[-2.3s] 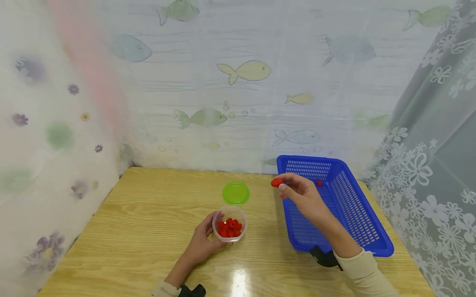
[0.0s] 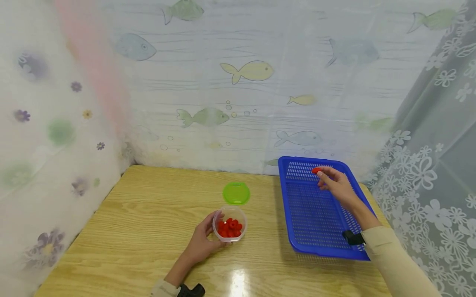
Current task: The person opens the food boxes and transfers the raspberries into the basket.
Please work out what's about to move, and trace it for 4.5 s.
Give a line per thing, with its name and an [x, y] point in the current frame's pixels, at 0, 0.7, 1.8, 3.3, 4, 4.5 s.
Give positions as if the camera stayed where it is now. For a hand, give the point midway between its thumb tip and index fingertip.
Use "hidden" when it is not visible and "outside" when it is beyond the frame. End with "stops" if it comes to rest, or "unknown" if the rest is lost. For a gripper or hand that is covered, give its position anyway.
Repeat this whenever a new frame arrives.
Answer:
red raspberry: [317, 171] [319, 166] [321, 164] [309, 191] stops
right hand: [314, 171] [317, 168] [319, 164] [255, 181] [230, 216] [228, 221]

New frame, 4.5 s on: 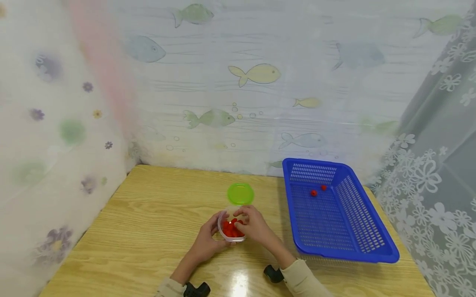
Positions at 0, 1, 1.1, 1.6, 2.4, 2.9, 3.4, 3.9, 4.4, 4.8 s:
red raspberry: hidden hidden hidden [236, 223] [234, 219] [234, 217] [237, 216] [240, 213] [245, 212] [249, 211]
right hand: [233, 221] [232, 226] [232, 226] [232, 227] [230, 220] [232, 218] [236, 216] [239, 212] [243, 211] [247, 209]

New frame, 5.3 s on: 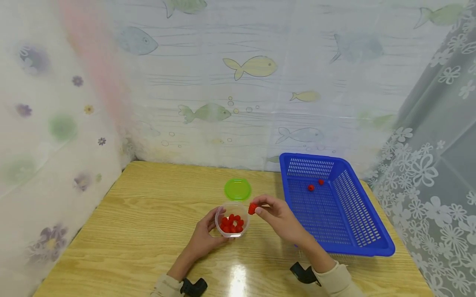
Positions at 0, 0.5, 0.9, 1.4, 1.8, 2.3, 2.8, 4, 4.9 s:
red raspberry: [253, 208] [265, 202] [279, 194] [295, 183] [304, 176] [316, 170] [323, 165] [322, 166] [296, 222]
right hand: [251, 207] [264, 201] [279, 194] [293, 183] [302, 176] [313, 170] [321, 165] [320, 165] [324, 161]

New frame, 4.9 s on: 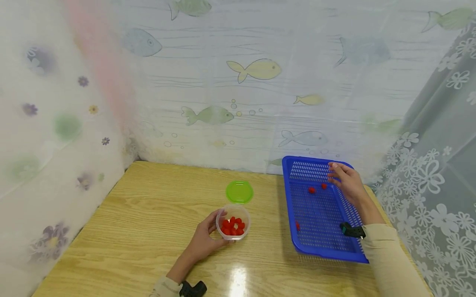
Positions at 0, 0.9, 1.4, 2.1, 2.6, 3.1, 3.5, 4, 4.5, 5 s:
right hand: [327, 165] [293, 175] [250, 200] [230, 218] [226, 221] [227, 226] stops

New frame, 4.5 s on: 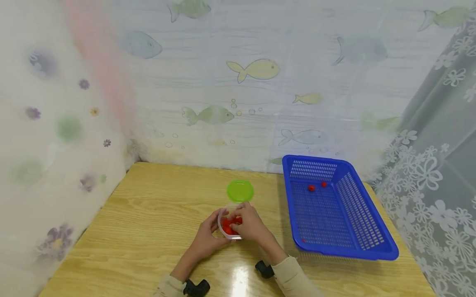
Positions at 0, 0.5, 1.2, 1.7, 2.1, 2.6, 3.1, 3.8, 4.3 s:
red raspberry: hidden hidden [228, 219] [232, 212] [234, 208] [235, 206] [234, 214] [246, 222] [271, 216]
right hand: [228, 224] [227, 225] [226, 220] [230, 214] [232, 210] [233, 207] [233, 214] [245, 222] [270, 216]

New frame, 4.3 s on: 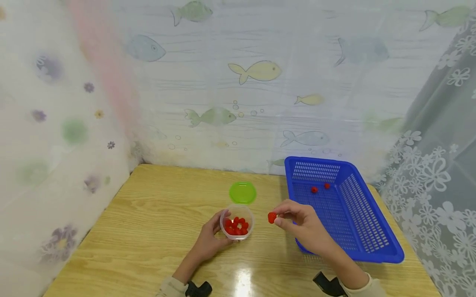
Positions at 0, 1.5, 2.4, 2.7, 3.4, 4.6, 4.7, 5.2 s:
red raspberry: [272, 217] [321, 170] [326, 164] [326, 165] [327, 165] [312, 196] stops
right hand: [271, 217] [319, 172] [325, 165] [325, 166] [326, 166] [328, 162] [327, 162] [309, 167]

